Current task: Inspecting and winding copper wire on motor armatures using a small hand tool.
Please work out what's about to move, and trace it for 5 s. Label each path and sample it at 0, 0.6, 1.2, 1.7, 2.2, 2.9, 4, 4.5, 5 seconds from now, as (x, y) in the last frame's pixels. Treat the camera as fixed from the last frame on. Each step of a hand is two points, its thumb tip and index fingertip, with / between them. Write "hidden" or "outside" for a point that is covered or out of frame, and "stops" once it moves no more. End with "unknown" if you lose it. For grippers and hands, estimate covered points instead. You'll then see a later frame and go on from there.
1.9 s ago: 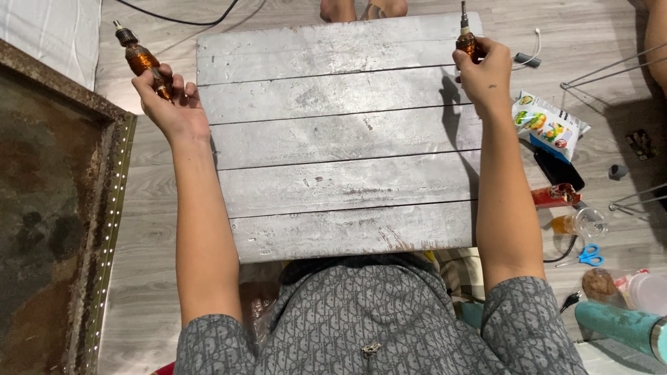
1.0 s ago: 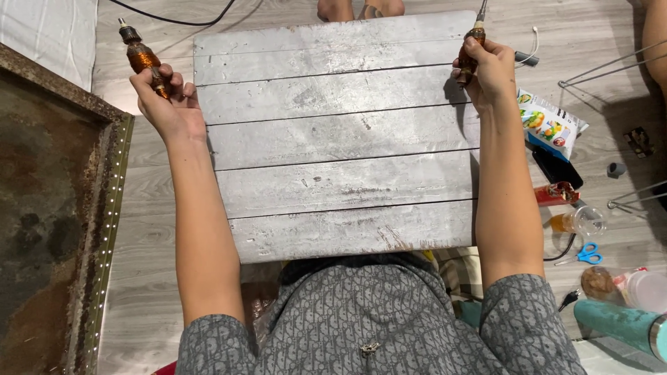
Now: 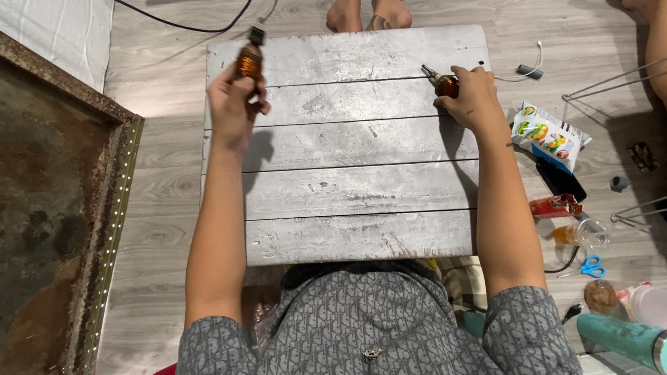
copper-wound armature with black end: (248, 66) (330, 109) (348, 133) (368, 165) (361, 160) (361, 164) (330, 90) (341, 146) (337, 133)
copper-wound armature with tan end: (448, 85) (457, 85) (457, 85) (457, 85) (427, 108) (361, 111) stops
left hand: (254, 79)/(257, 60) (326, 126)/(331, 97) (340, 153)/(336, 122) (357, 179)/(350, 152) (350, 174)/(343, 149) (348, 179)/(342, 146) (323, 121)/(339, 73) (328, 163)/(330, 122) (331, 151)/(323, 121)
right hand: (436, 103)/(454, 71) (349, 144)/(345, 144) (372, 150)/(360, 149) (388, 132)/(366, 129) (372, 120)/(364, 127) (367, 130)/(356, 135) (347, 123)/(342, 130) (352, 126)/(349, 132) (352, 143)/(357, 154)

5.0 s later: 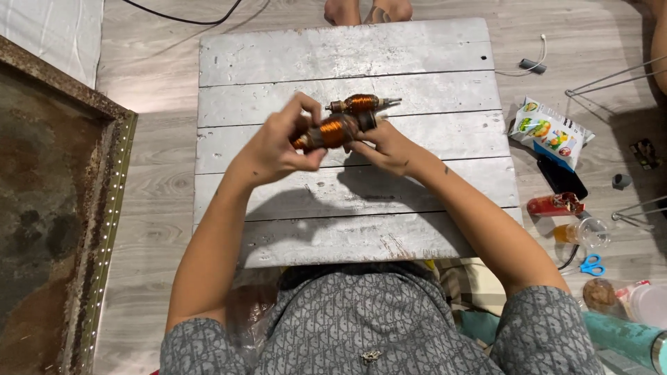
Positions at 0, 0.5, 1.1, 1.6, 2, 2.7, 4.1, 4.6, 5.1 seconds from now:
copper-wound armature with black end: (333, 131) (326, 123) (334, 112) (287, 84) (279, 77) (238, 60) (286, 85) (327, 121) (364, 161)
copper-wound armature with tan end: (362, 104) (362, 104) (362, 104) (367, 112) (386, 90) (405, 86) (430, 80) stops
left hand: (328, 150)/(319, 119) (318, 143)/(310, 117) (342, 129)/(342, 93) (293, 105)/(299, 83) (287, 95)/(289, 78) (248, 75)/(251, 64) (293, 105)/(289, 75) (323, 140)/(324, 110) (348, 176)/(360, 120)
right hand: (350, 141)/(354, 153) (350, 143)/(351, 148) (356, 124)/(350, 130) (371, 127)/(359, 89) (387, 102)/(386, 74) (409, 99)/(399, 70) (343, 118)/(354, 60) (341, 148)/(342, 162) (368, 123)/(352, 118)

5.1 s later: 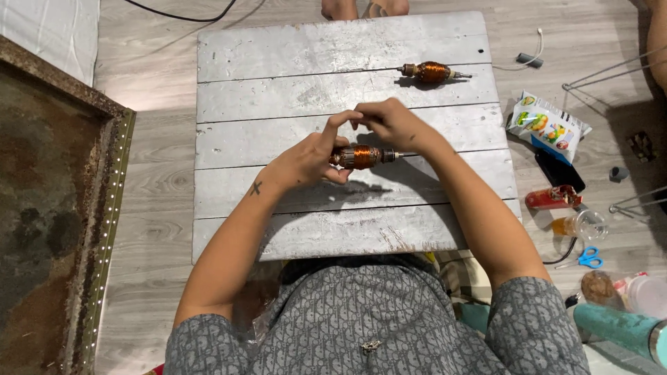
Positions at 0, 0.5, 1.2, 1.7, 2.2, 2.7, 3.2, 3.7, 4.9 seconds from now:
copper-wound armature with black end: (361, 156) (336, 134) (369, 164) (367, 167) (373, 170) (376, 175) (330, 106) (348, 127) (332, 108)
copper-wound armature with tan end: (431, 72) (431, 72) (431, 72) (431, 72) (431, 72) (431, 72) (431, 72) (431, 72) (411, 84)
left hand: (344, 172)/(355, 115) (331, 157)/(327, 107) (362, 193)/(367, 120) (358, 186)/(377, 130) (354, 188)/(380, 137) (355, 194)/(384, 145) (331, 123)/(318, 86) (346, 147)/(344, 106) (335, 129)/(339, 97)
right hand: (364, 118)/(347, 114) (351, 135)/(339, 143) (366, 113)/(356, 121) (379, 90)/(364, 96) (381, 94)/(373, 99) (368, 98)/(362, 102) (363, 123)/(350, 122) (354, 117)/(350, 123) (403, 103)/(398, 74)

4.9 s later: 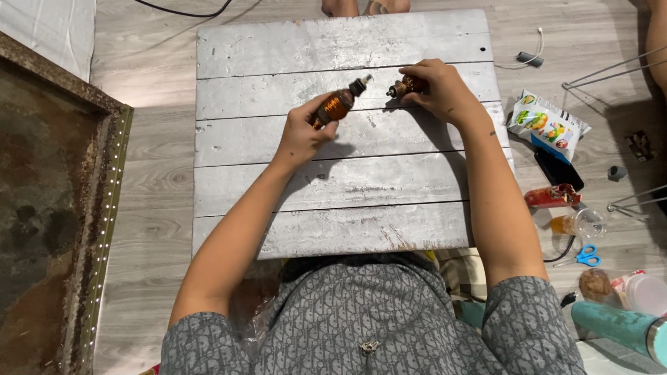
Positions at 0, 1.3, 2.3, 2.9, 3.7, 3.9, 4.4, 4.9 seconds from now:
copper-wound armature with black end: (335, 106) (224, 60) (321, 99) (364, 162) (360, 160) (361, 157) (326, 127) (337, 145)
copper-wound armature with tan end: (416, 83) (430, 83) (436, 82) (436, 82) (436, 82) (436, 82) (420, 87) (425, 88)
left hand: (337, 127)/(342, 95) (239, 72)/(237, 64) (321, 115)/(323, 104) (348, 183)/(362, 101) (346, 176)/(358, 107) (349, 177)/(356, 101) (317, 147)/(318, 83) (330, 163)/(323, 94)
right hand: (406, 102)/(402, 73) (425, 100)/(423, 71) (335, 128)/(331, 131) (369, 109)/(361, 118) (366, 113)/(365, 122) (369, 113)/(361, 121) (340, 145)/(344, 150) (363, 142)/(346, 134)

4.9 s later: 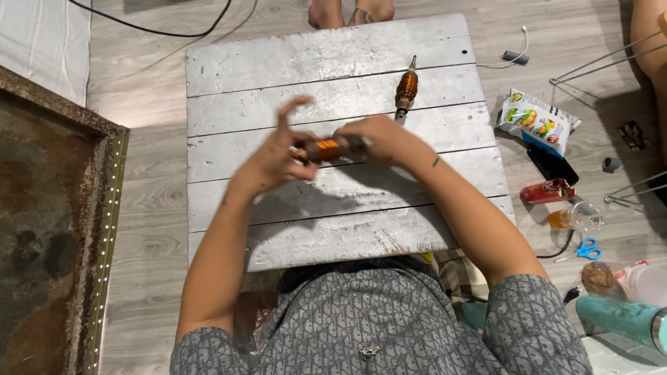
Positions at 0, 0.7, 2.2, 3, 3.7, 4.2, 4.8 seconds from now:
copper-wound armature with black end: (324, 150) (350, 166) (341, 159) (343, 161) (323, 146) (307, 130) (339, 161)
left hand: (319, 168)/(307, 100) (341, 186)/(335, 111) (333, 176)/(325, 127) (337, 183)/(327, 142) (309, 166)/(306, 128) (305, 147)/(284, 115) (334, 179)/(317, 141)
right hand: (352, 146)/(335, 138) (357, 116)/(343, 119) (351, 116)/(346, 123) (343, 126)/(338, 132) (341, 147)/(336, 154) (335, 169)/(327, 175) (345, 142)/(335, 146)

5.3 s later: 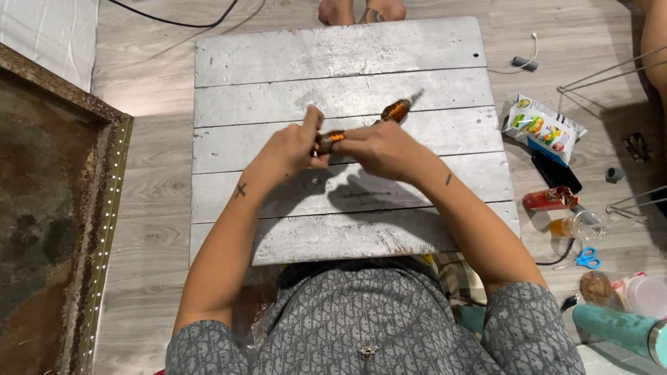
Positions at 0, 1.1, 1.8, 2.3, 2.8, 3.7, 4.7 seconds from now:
copper-wound armature with black end: (332, 141) (354, 157) (338, 133) (347, 151) (359, 163) (261, 71) (159, 79)
copper-wound armature with tan end: (396, 111) (396, 111) (396, 111) (396, 111) (396, 111) (401, 99) (472, 68)
left hand: (325, 162)/(318, 127) (347, 177)/(344, 143) (337, 151)/(318, 123) (341, 168)/(335, 141) (352, 178)/(362, 139) (269, 91)/(270, 66) (163, 84)/(172, 86)
right hand: (343, 146)/(341, 154) (362, 123)/(362, 137) (359, 135)/(359, 136) (352, 137)/(354, 141) (359, 130)/(352, 136) (397, 113)/(387, 92) (470, 58)/(451, 52)

